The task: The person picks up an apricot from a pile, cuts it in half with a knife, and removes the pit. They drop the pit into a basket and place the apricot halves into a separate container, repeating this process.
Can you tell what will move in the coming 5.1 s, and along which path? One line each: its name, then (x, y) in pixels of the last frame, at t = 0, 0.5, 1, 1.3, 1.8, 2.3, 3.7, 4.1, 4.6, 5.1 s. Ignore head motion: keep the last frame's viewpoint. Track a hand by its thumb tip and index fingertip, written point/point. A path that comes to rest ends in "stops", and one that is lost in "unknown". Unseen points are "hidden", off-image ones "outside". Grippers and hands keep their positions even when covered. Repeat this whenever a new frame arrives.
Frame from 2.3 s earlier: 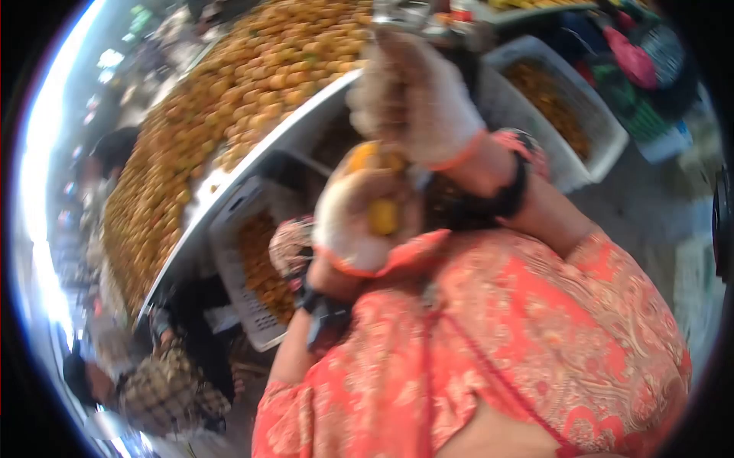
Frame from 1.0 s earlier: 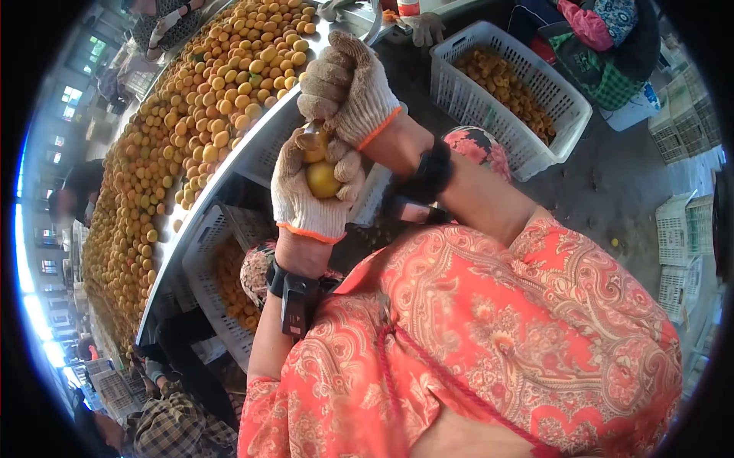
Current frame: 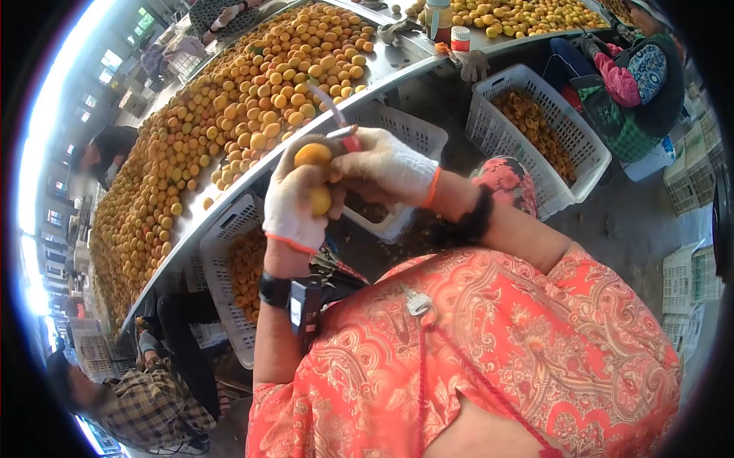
red-handled curved knife: (344, 133) (387, 126) (377, 108) (340, 133) (325, 161) (331, 174) (354, 127) (340, 161) (343, 175) (347, 159)
yellow apricot: hidden hidden (255, 135) (273, 133) (290, 142) (299, 144) (333, 142) (301, 156) (300, 156) (313, 147)
left hand: (323, 174)/(325, 142) (202, 232)/(197, 231) (260, 140)/(253, 133) (275, 140)/(271, 122) (299, 152)/(285, 124) (302, 148)/(295, 126) (334, 149)/(326, 126) (290, 160)/(301, 146) (301, 163)/(292, 137) (304, 147)/(316, 137)
right hand: (335, 165)/(328, 159) (377, 141)/(389, 136) (374, 125)/(379, 118) (342, 145)/(341, 147) (330, 173)/(339, 179) (333, 190)/(347, 191) (351, 130)/(349, 138) (346, 178)/(346, 180) (347, 190)/(358, 188) (351, 184)/(352, 181)

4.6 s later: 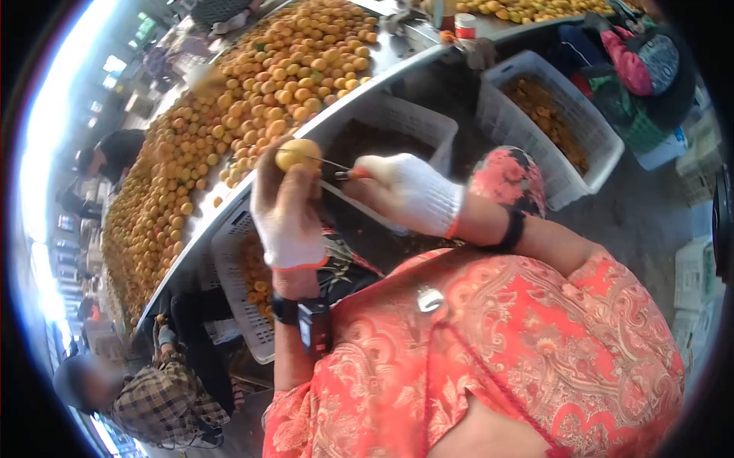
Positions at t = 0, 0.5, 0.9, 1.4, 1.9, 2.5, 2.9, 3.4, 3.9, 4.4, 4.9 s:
red-handled curved knife: (344, 174) (348, 157) (357, 156) (355, 156) (359, 107) (342, 119) (310, 146) (322, 185) (361, 100) (405, 64) (417, 61)
yellow apricot: (298, 157) (312, 147) (322, 141) (334, 146) (360, 144) (357, 162) (356, 171) (354, 181) (353, 190) (370, 201) (375, 199)
left hand: (300, 164)/(290, 137) (302, 148)/(315, 135) (307, 141)/(314, 128) (304, 142)/(340, 141) (335, 140)/(356, 129) (328, 149)/(365, 147) (313, 165)/(354, 148) (344, 173)/(384, 195) (328, 164)/(359, 161) (349, 164)/(379, 177) (396, 181)/(389, 171)
right hand: (348, 189)/(361, 186) (353, 182)/(354, 179) (358, 174)/(360, 173) (365, 174)/(358, 157) (361, 130)/(366, 129) (336, 139)/(346, 138) (316, 170)/(331, 160) (342, 188)/(344, 182) (344, 125)/(351, 125) (359, 77)/(374, 109) (376, 74)/(404, 113)

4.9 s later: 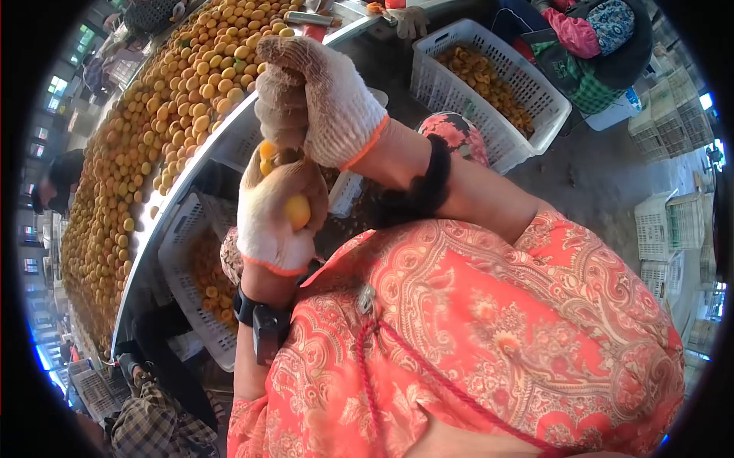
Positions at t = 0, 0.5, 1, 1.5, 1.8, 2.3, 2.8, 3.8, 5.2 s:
red-handled curved knife: (312, 23) (303, 63) (253, 165) (273, 105) (299, 108) (292, 114) (258, 134) (264, 155) (272, 142)
yellow apricot: (284, 183) (275, 154) (262, 204) (205, 223) hidden hidden hidden hidden hidden
orange apricot: hidden hidden hidden hidden hidden (200, 119) (214, 125) (213, 138) (240, 130)
left hand: (303, 160)/(297, 150) (285, 139)/(286, 140) (280, 198)/(281, 204) (203, 216)/(209, 200) (152, 252)/(147, 247) (204, 123)/(201, 112) (221, 134)/(217, 108) (192, 143)/(225, 128) (215, 132)/(249, 124)
right hand: (267, 45)/(301, 82) (284, 85)/(286, 82) (273, 169)/(265, 157) (280, 126)/(287, 106) (302, 131)/(315, 115) (296, 129)/(304, 122) (259, 145)/(263, 143) (263, 174)/(280, 159) (272, 152)/(275, 136)

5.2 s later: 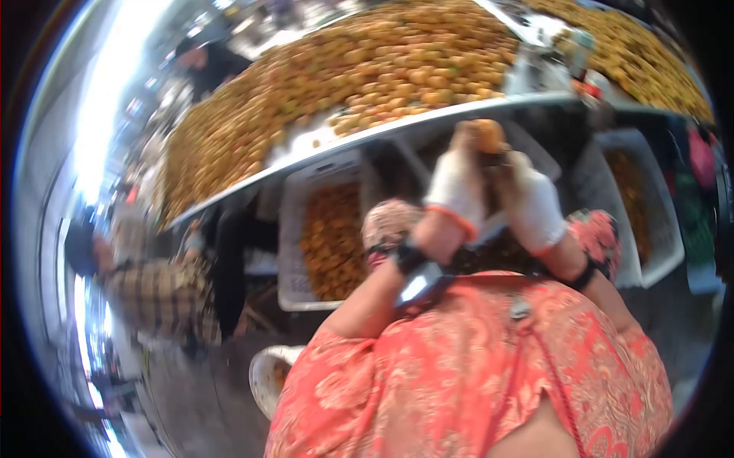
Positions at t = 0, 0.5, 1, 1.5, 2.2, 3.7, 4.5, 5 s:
red-handled curved knife: (502, 160) (491, 156) (514, 147) (528, 148) (541, 145) (514, 135) (514, 155) (514, 156)
orange apricot: (487, 136) (476, 149) (472, 174) (511, 189) (499, 178) (466, 179) hidden hidden
left hand: (469, 123)/(494, 136) (479, 149)/(484, 138) (471, 167)/(481, 164) (509, 171)/(518, 152) (472, 152)/(497, 165) (468, 152)/(489, 160) (295, 171)/(291, 173) (450, 93)/(441, 90)
right hand: (500, 169)/(505, 157) (492, 182)/(493, 177) (498, 166)/(497, 163) (512, 151)/(503, 159) (527, 153)/(519, 162) (495, 141)/(509, 136) (505, 164)/(506, 166) (509, 163)/(511, 164)

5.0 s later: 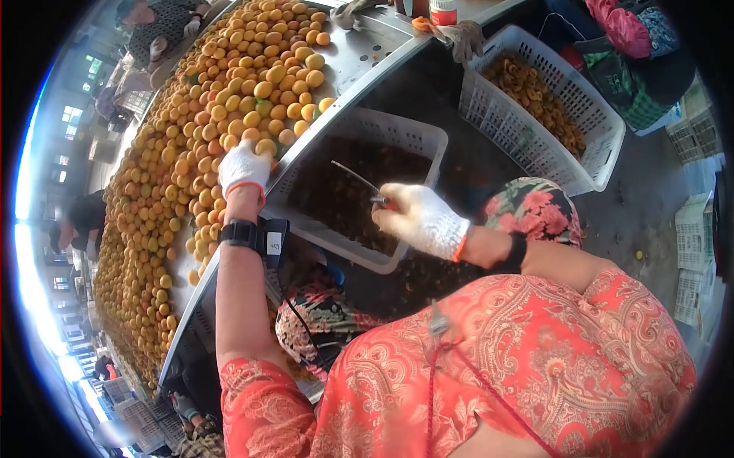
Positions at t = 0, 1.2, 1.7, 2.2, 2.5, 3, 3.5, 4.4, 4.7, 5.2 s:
red-handled curved knife: (380, 198) (346, 310) (358, 322) (352, 298) (359, 308) (356, 307) (362, 296) (363, 274) (366, 272) (361, 268)
greenish-yellow apricot: hidden (285, 324) (295, 336) (306, 305) (303, 303) (315, 303) (323, 267) (335, 259) stops
left hand: (266, 149)/(256, 149) (293, 345)/(267, 290) (306, 352)/(276, 312) (287, 318)/(276, 279) (287, 316)/(261, 273) (283, 327)/(315, 285) (283, 280)/(311, 248) (303, 265)/(327, 235) (299, 267)/(330, 244) (296, 258)/(318, 236)
right hand: (376, 217)/(381, 208) (350, 340)/(364, 319) (350, 350)/(367, 321) (353, 324)/(362, 307) (360, 334)/(372, 312) (360, 333)/(362, 295) (363, 322)/(377, 290) (365, 302)/(375, 280) (368, 305)/(381, 280) (364, 294)/(379, 272)

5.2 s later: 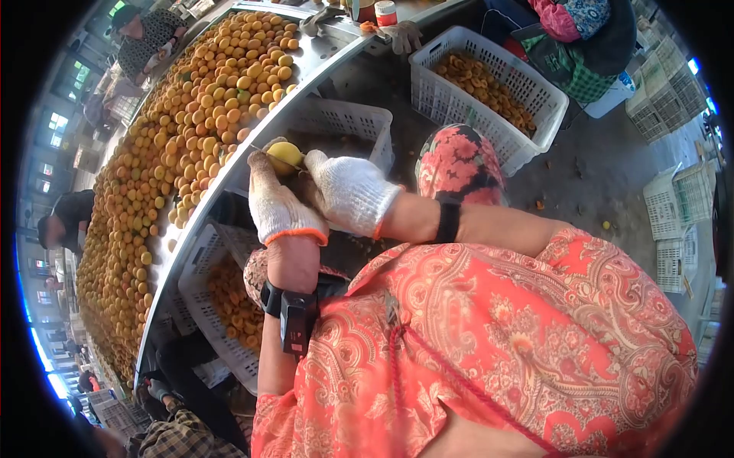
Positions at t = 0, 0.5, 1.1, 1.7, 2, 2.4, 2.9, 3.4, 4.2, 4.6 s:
red-handled curved knife: (300, 169) (304, 167) (308, 177) (308, 118) (287, 120) (287, 132) (286, 143) (288, 149) (336, 113) (345, 81)
greenish-yellow apricot: (283, 158) (288, 159) (277, 173) (296, 155) hidden hidden hidden hidden (293, 196) (288, 213)
left hand: (254, 152)/(272, 143) (277, 153)/(286, 150) (262, 169)/(268, 162) (300, 159)/(294, 136) (275, 154)/(285, 130) (269, 163)/(302, 159) (274, 162)/(296, 152) (280, 163)/(314, 148) (274, 182)/(309, 192) (256, 188)/(297, 174)
right hand: (302, 188)/(316, 178) (300, 187)/(314, 182) (303, 192)/(314, 193) (287, 139)/(304, 147) (278, 137)/(288, 141) (281, 149)/(290, 145) (285, 162)/(299, 152) (288, 165)/(301, 158) (316, 129)/(311, 140) (281, 94)/(294, 119)

